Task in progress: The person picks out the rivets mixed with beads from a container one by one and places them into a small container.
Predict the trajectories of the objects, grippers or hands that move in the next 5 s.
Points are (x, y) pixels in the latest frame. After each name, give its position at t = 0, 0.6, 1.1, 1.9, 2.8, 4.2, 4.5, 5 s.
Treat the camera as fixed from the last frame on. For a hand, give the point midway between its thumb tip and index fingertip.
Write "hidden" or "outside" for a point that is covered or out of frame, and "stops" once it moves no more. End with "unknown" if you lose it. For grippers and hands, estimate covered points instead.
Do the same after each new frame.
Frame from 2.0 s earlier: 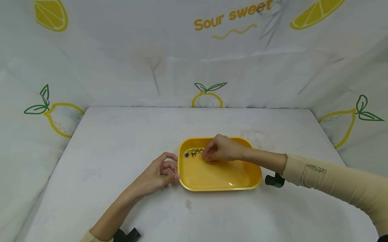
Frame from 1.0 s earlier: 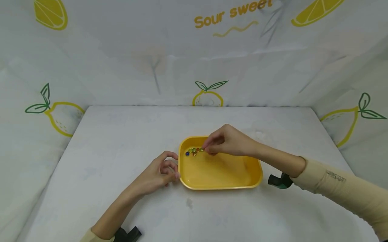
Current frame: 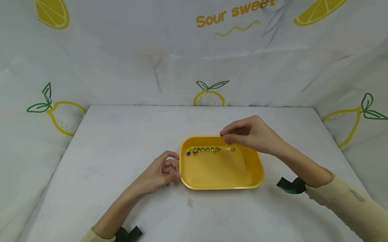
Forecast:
small metal rivet: (221, 136) (245, 125) (260, 126) (269, 127) (267, 128) (259, 136) stops
right hand: (228, 139) (252, 127) (268, 128) (278, 126) (274, 130) (268, 128) (264, 128) (253, 128)

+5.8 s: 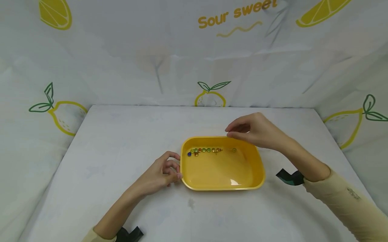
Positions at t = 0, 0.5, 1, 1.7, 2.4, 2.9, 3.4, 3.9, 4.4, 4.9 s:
right hand: (233, 136) (226, 143) (220, 146) (215, 151) (214, 155) (217, 154) (219, 156) (222, 156) (222, 158) (222, 161)

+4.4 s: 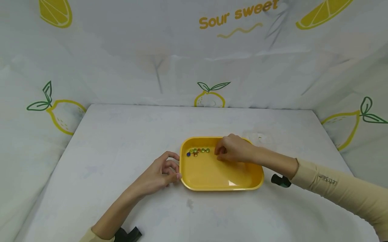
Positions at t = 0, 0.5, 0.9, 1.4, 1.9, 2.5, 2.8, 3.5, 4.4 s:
small metal rivet: hidden hidden hidden hidden (213, 155) (211, 141) (217, 130) (244, 118) (261, 116)
right hand: (221, 158) (221, 161) (221, 162) (222, 163) (220, 154) (218, 144) (223, 132) (251, 119) (269, 117)

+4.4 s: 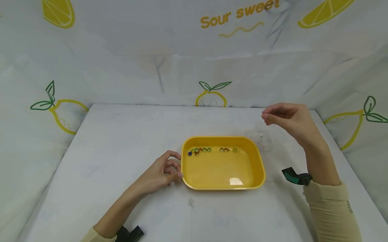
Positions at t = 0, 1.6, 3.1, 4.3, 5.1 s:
small metal rivet: (263, 116) (262, 125) (262, 127) (262, 140) (262, 140)
right hand: (270, 117) (268, 126) (267, 128) (257, 124) (233, 132)

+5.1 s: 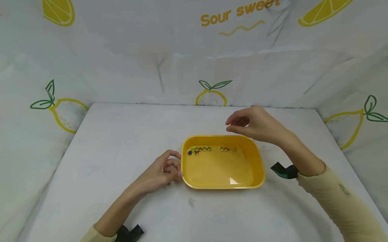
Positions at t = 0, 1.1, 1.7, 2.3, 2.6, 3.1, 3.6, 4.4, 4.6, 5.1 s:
right hand: (233, 131) (207, 144) (200, 149) (201, 154) (203, 154) (204, 154) (204, 155) stops

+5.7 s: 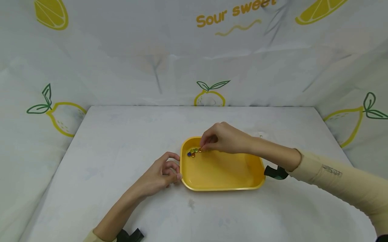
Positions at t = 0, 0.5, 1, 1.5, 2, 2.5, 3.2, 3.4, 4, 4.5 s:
small metal rivet: (200, 151) (203, 144) (214, 139) (234, 126) (257, 116) (269, 113) (275, 113) (275, 115) (270, 120) (270, 123)
right hand: (207, 150) (210, 148) (221, 142) (242, 129) (266, 119) (278, 116) (283, 115) (282, 116) (278, 121) (278, 123)

